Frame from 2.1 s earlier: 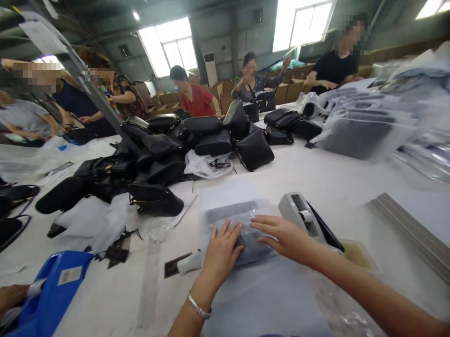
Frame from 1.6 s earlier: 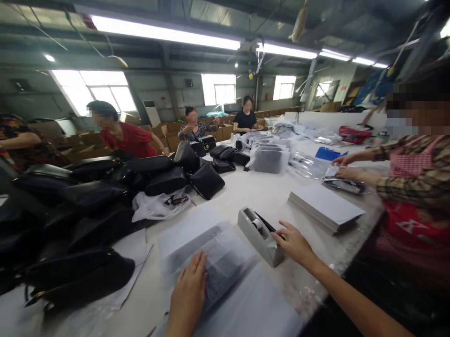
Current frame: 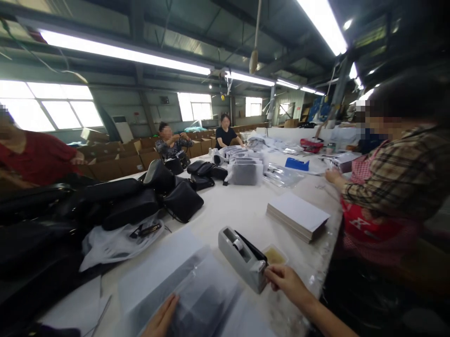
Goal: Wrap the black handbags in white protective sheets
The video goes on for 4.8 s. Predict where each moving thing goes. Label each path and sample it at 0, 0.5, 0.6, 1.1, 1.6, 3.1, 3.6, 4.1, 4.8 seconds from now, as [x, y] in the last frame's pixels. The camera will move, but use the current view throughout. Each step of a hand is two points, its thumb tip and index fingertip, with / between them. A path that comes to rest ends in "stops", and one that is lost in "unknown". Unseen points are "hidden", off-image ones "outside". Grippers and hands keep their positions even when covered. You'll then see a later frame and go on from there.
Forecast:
black handbag wrapped in white sheet: [193, 312] [194, 315] [192, 319] [206, 319] [203, 314] [174, 262] hidden hidden hidden
right hand: [265, 270]/[270, 284] [210, 305]/[205, 312] [181, 310]/[176, 320] [160, 316]/[143, 324] [155, 289]/[156, 274] [194, 242]/[181, 235] unknown

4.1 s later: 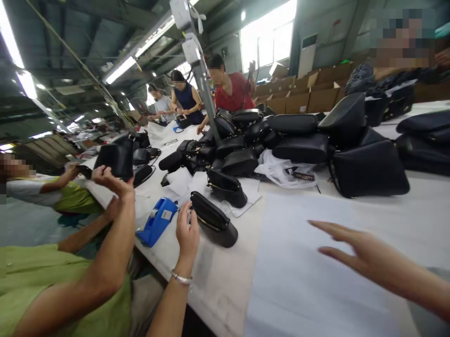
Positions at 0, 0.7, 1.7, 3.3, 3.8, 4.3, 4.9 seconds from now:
black handbag with gold zipper: [214, 220] [214, 227] [317, 284] [311, 274] [311, 272] [311, 271] [314, 294]
white protective sheet: [313, 271] [313, 271] [313, 271] [313, 271] [296, 238] [298, 239] [309, 235]
left hand: [192, 211]/[191, 201] [191, 226]/[195, 214] [247, 266]/[266, 255] [300, 292]/[309, 283] unknown
right hand: [299, 248]/[290, 222] [228, 230]/[228, 229] outside/[390, 325] [317, 212]/[314, 206] [321, 210]/[318, 210] [324, 214]/[326, 214] [348, 283]/[332, 251]

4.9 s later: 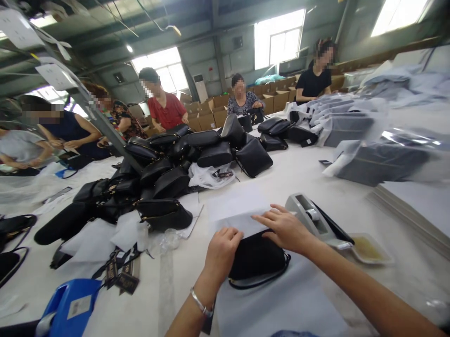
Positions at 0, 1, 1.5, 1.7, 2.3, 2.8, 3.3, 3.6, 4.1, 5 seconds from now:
black handbag with gold zipper: [255, 255] [254, 255] [254, 257] [254, 257] [252, 253] [247, 249] [250, 246] [249, 243] stops
white protective sheet: [243, 215] [261, 304] [262, 310] [261, 310] [257, 276] [248, 254] [250, 246] [249, 242] stops
left hand: [236, 239]/[242, 237] [251, 263]/[252, 246] [251, 262]/[251, 246] [251, 262]/[251, 246] [258, 266]/[252, 242] [242, 251]/[248, 246] [235, 251]/[244, 229] [233, 243]/[242, 236] [232, 238]/[237, 229] [253, 253]/[255, 241]
right hand: [266, 231]/[252, 217] outside/[295, 333] outside outside [265, 257]/[266, 256] [256, 255]/[251, 236] [252, 236]/[251, 235] [256, 234]/[252, 236] [251, 231]/[250, 230] [262, 216]/[257, 214]

